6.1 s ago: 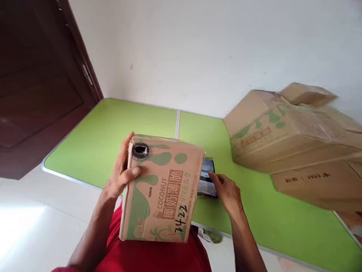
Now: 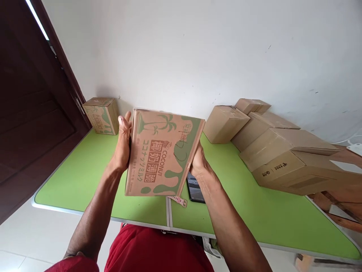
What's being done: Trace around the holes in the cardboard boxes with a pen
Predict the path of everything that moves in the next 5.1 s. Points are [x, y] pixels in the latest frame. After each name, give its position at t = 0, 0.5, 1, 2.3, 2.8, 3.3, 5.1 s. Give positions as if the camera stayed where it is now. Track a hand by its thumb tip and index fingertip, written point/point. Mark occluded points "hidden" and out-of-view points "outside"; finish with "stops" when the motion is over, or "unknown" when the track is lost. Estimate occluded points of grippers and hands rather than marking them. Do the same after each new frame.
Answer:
green-printed coconut carton with corner hole: [163, 153] [143, 159] [152, 200] [159, 237] [164, 238] [170, 239] [139, 201]
black and clear pen: hidden hidden hidden [180, 168] [172, 160] hidden [207, 137]
right hand: [189, 127]/[171, 139] [162, 185]/[165, 165] [169, 252]/[177, 189] [222, 158]/[221, 158] [166, 165]/[170, 165] unknown

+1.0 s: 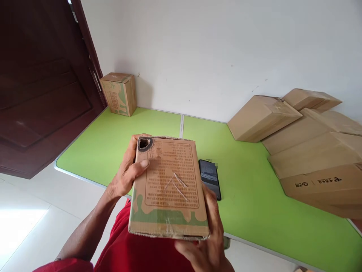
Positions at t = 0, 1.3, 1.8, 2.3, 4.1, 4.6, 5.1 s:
green-printed coconut carton with corner hole: [168, 187] [175, 227] [181, 230] [189, 233] [154, 185] [149, 179] [160, 191]
black and clear pen: hidden [208, 159] [188, 150] hidden [251, 128] [193, 148] [193, 151]
left hand: [148, 159]/[152, 143] [140, 191]/[155, 186] unknown
right hand: [180, 241]/[197, 181] [278, 157]/[274, 157] [181, 154]/[185, 154] unknown

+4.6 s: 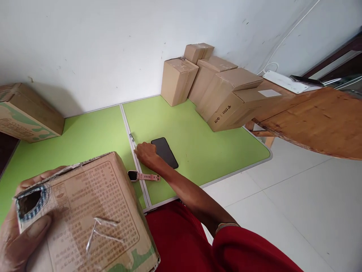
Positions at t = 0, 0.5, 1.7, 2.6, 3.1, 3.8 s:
green-printed coconut carton with corner hole: [85, 219] [94, 232] hidden hidden [73, 270] [104, 241]
black and clear pen: [133, 141] [127, 150] [127, 150] hidden hidden hidden
left hand: [69, 198]/[59, 173] [62, 202]/[63, 177] unknown
right hand: [134, 155]/[139, 151] [158, 162]/[165, 156] unknown

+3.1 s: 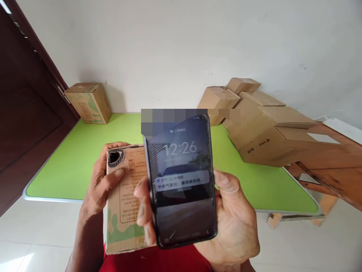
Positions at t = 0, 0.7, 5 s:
green-printed coconut carton with corner hole: [127, 198] [145, 193] hidden
flat brown cardboard box with oval hole: [274, 147] [274, 147] [239, 147]
black smartphone: [181, 181] [192, 166] [192, 166]
left hand: [127, 164]/[127, 152] [126, 164]/[125, 147] [232, 138]/[213, 125]
right hand: [207, 159]/[170, 172] [188, 158]/[190, 167] unknown

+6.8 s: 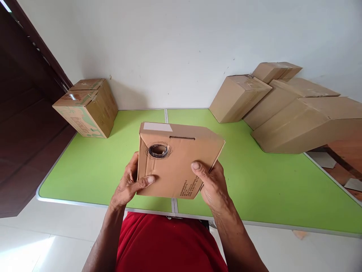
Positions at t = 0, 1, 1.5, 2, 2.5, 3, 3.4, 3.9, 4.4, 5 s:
flat brown cardboard box with oval hole: [175, 160] [147, 188] [151, 191] [147, 192] [174, 202] [172, 204] [173, 203] [162, 205] [172, 203] [163, 201]
black and clear pen: [173, 145] [173, 145] [173, 145] [173, 148] [199, 183] [197, 193] [217, 190] [269, 149] [224, 160] [225, 166]
left hand: [154, 178]/[153, 154] [137, 170]/[131, 166] [150, 181]/[124, 150] [138, 175]/[132, 165] [161, 187]/[152, 165] [164, 190]/[154, 164] [160, 190]/[152, 166] [151, 183]/[143, 165] [164, 180]/[154, 164] [155, 182]/[146, 167]
right hand: [190, 161]/[188, 151] [143, 172]/[164, 151] [147, 170]/[164, 150] [174, 156]/[175, 159] [179, 179]/[174, 172] [172, 189]/[167, 182] [187, 184]/[184, 186] [234, 150]/[222, 162] [224, 168]/[228, 172] [197, 174]/[202, 173]

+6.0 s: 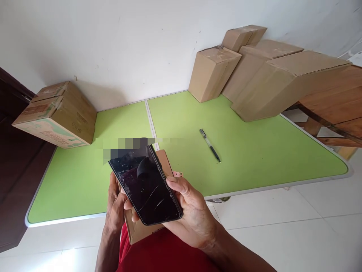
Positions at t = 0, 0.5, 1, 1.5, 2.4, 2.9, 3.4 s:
flat brown cardboard box with oval hole: [148, 227] [145, 213] [143, 202] [141, 193] [147, 183] [117, 171] [92, 178]
black smartphone: [145, 185] [148, 197] [140, 196] [191, 162] [198, 153] [194, 155] [194, 155]
right hand: [162, 175]/[134, 187] [167, 184]/[146, 197] [161, 181]/[145, 190] [198, 152]/[181, 155] [198, 152]/[202, 146] [111, 203]/[115, 159] [106, 170]/[101, 152]

